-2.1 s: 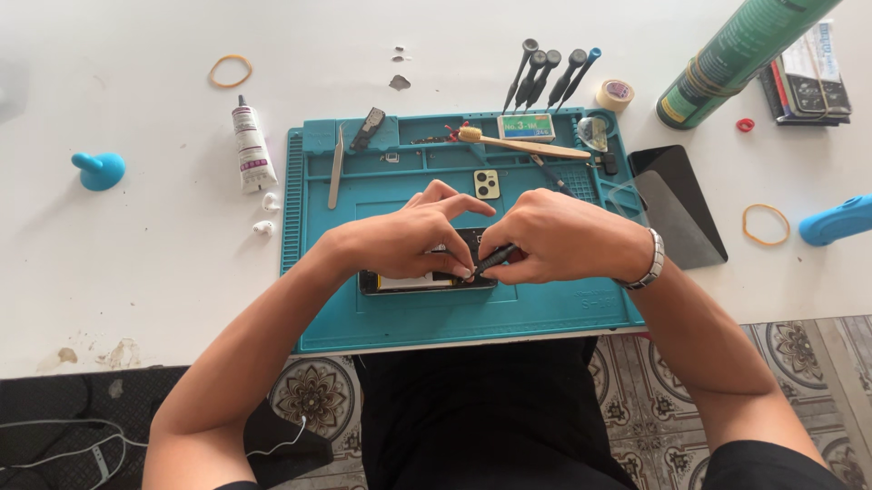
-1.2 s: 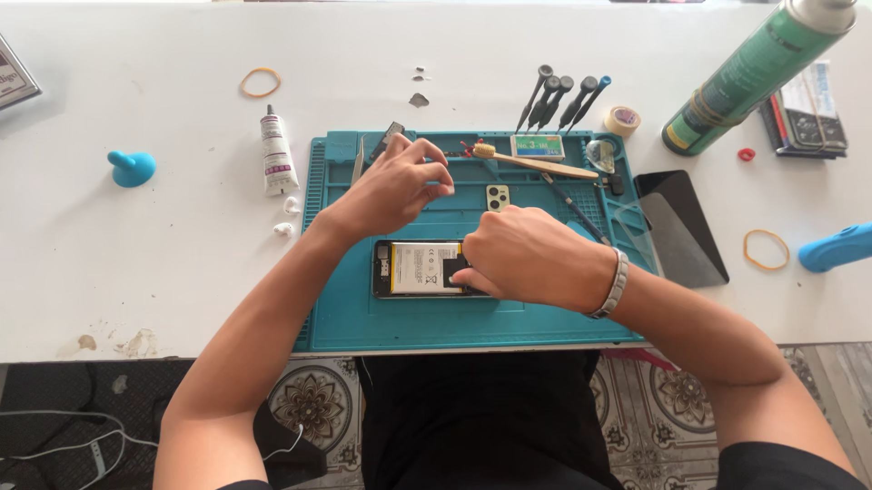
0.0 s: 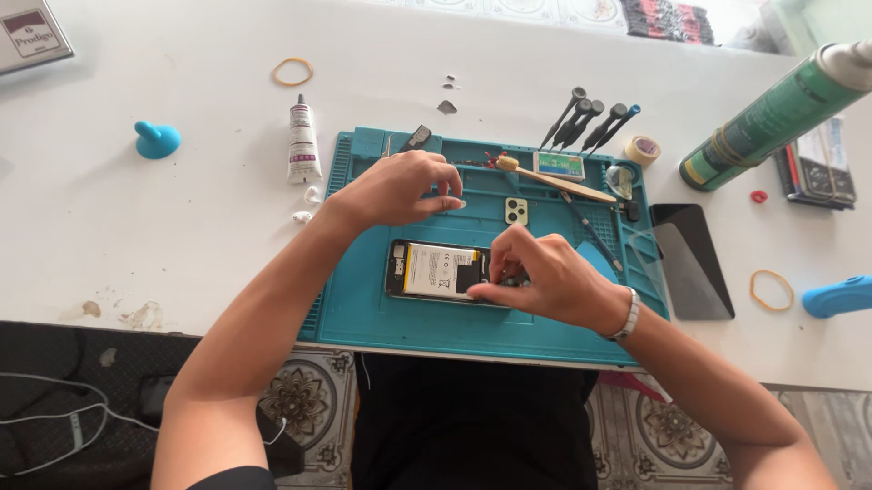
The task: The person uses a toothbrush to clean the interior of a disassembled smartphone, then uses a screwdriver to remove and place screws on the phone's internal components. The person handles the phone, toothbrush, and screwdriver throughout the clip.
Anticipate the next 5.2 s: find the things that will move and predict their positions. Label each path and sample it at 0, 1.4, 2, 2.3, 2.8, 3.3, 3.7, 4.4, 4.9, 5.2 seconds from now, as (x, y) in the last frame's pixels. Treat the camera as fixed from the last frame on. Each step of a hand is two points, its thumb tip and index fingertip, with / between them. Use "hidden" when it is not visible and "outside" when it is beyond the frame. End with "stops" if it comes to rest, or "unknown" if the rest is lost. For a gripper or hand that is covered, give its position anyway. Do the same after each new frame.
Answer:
grey precision screwdriver: (514, 269) (496, 263) (486, 272) (489, 272) (483, 271) (548, 187) (545, 192) (548, 208) (548, 200) (545, 213)
left hand: (457, 209)/(451, 199) (456, 215)/(451, 202) (456, 212)/(455, 202) (472, 226)/(478, 211) (472, 222)/(467, 217) (477, 207)/(473, 211) (485, 199)/(479, 218) (482, 210)/(474, 229) (487, 220)/(478, 231) (498, 265)/(492, 254)
right hand: (475, 299)/(499, 258) (485, 287)/(481, 250) (487, 316)/(483, 260) (485, 311)/(480, 271) (478, 302)/(467, 264) (528, 203)/(565, 163) (525, 206)/(571, 173) (529, 222)/(589, 185) (528, 215)/(582, 172) (526, 234)/(564, 180)

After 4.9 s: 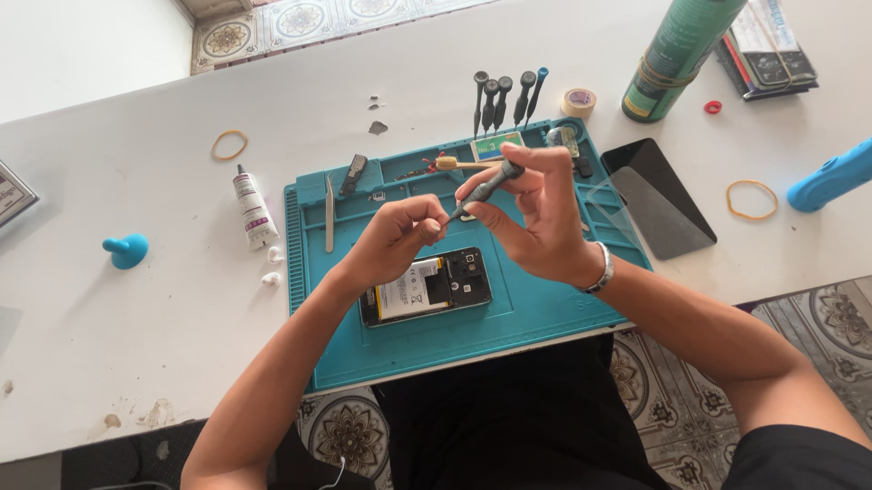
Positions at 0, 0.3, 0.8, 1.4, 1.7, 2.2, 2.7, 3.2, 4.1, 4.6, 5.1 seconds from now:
grey precision screwdriver: (484, 191) (487, 203) (507, 269) (525, 249) (526, 253) (527, 252) (528, 253) (528, 253) (541, 248) stops
left hand: (446, 223)/(443, 235) (468, 263)/(460, 254) (492, 297)/(499, 279) (484, 292)/(483, 285) (481, 287)/(475, 281) (481, 283)/(475, 279) (479, 283)/(473, 277) (482, 306)/(481, 288) (484, 285)/(482, 278) stops
right hand: (474, 209)/(502, 154) (479, 228)/(490, 167) (507, 288)/(508, 243) (516, 264)/(536, 219) (523, 259)/(539, 219) (523, 255)/(540, 217) (527, 256)/(544, 217) (527, 258)/(548, 218) (540, 253)/(569, 216) stops

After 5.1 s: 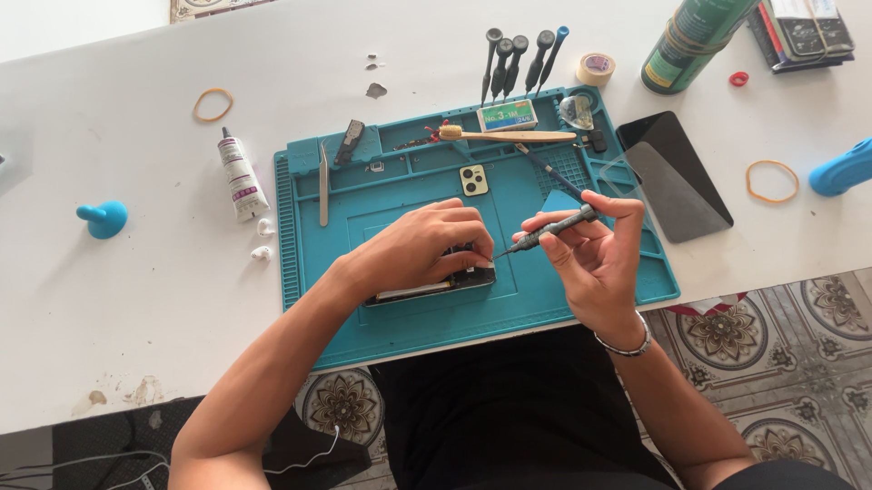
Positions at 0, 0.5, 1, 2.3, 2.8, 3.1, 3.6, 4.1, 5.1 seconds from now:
grey precision screwdriver: (548, 233) (546, 234) (516, 299) hidden (527, 225) (525, 222) (525, 217) (530, 243) (523, 278)
left hand: (487, 267)/(484, 259) (488, 270)/(481, 261) (475, 230)/(478, 233) (470, 238)/(464, 231) (455, 191)/(452, 222) (453, 186)/(451, 220) (455, 192)/(450, 223) (427, 174)/(472, 189) (404, 163)/(440, 176)
right hand: (547, 238)/(582, 199) (542, 239)/(578, 204) (526, 293)/(567, 243) unknown

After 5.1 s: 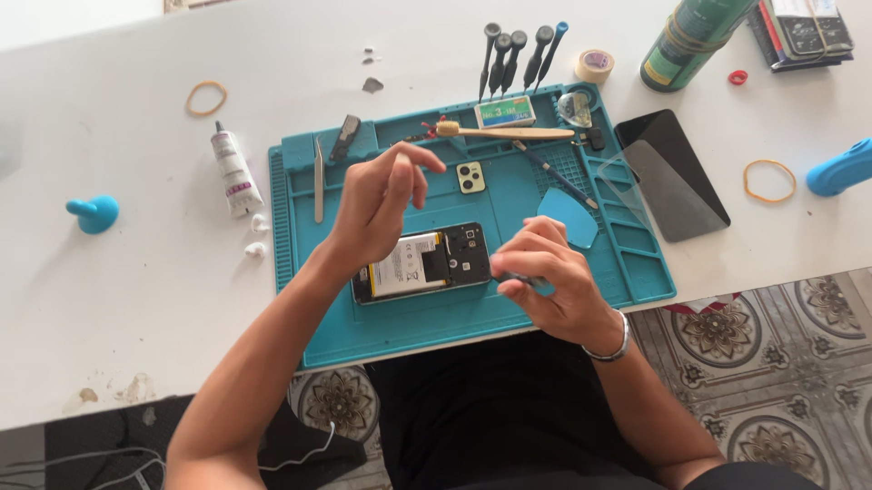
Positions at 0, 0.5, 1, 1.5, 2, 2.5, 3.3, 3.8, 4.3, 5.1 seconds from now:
grey precision screwdriver: (519, 276) (498, 270) (496, 266) (494, 265) (514, 295) (514, 279) (515, 257) (521, 205) (519, 219) (520, 216)
left hand: (400, 160)/(436, 173) (399, 156)/(428, 171) (412, 154)/(426, 175) (397, 182)/(402, 172) (418, 184)/(418, 176) (418, 188)/(415, 178) (420, 176)/(410, 178) (410, 143)/(417, 171) (459, 179)/(457, 205) (464, 183)/(461, 210)
right hand: (498, 296)/(492, 258) (490, 281)/(497, 238) (489, 293)/(489, 246) (493, 283)/(491, 242) (513, 312)/(531, 265) unknown

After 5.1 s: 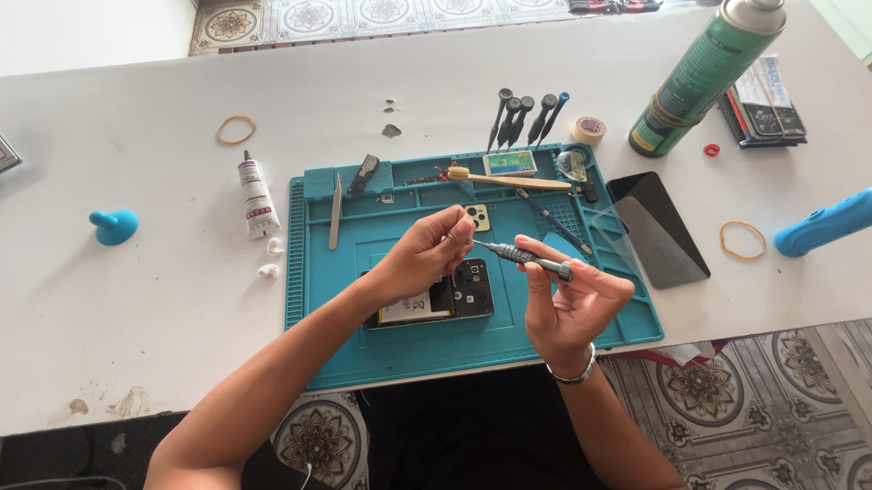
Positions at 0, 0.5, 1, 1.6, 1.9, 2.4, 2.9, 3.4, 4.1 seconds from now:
grey precision screwdriver: (522, 256) (522, 261) (523, 261) (524, 259) (521, 261) (506, 248) (503, 252) (496, 255) (496, 253)
left hand: (469, 223)/(464, 248) (476, 231)/(467, 254) (472, 226)/(464, 253) (473, 231)/(464, 255) (483, 247)/(472, 260) (485, 257)/(482, 275) (480, 255)/(484, 277) (482, 258)/(484, 277) (415, 209)/(416, 202)
right hand: (528, 267)/(575, 265) (529, 271)/(569, 269) (531, 271)/(573, 271) (530, 271)/(569, 271) (517, 273)/(563, 256) (499, 261)/(521, 221) (496, 265)/(515, 226) (488, 270)/(503, 232) (486, 273)/(501, 239)

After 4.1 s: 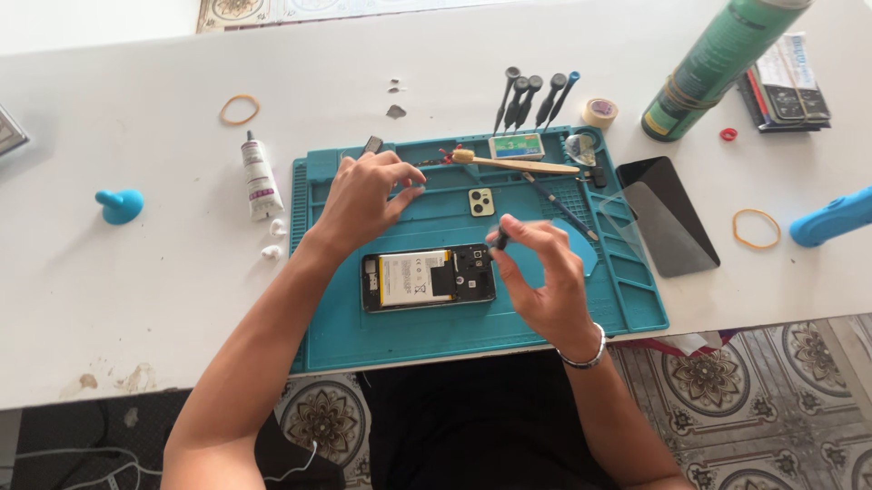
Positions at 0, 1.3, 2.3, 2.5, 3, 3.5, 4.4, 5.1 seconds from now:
grey precision screwdriver: (500, 238) (500, 236) (525, 244) (521, 251) (527, 244) stops
left hand: (419, 192)/(421, 186) (416, 196)/(400, 199) (454, 197)/(450, 215) (467, 207)/(463, 233) (473, 211)/(469, 238) (475, 214)/(471, 242) (473, 211)/(469, 241) (476, 217)/(471, 239)
right hand: (490, 259)/(505, 224) (485, 255)/(503, 213) (516, 256)/(565, 241) (523, 261)/(574, 258) (526, 255)/(573, 253) stops

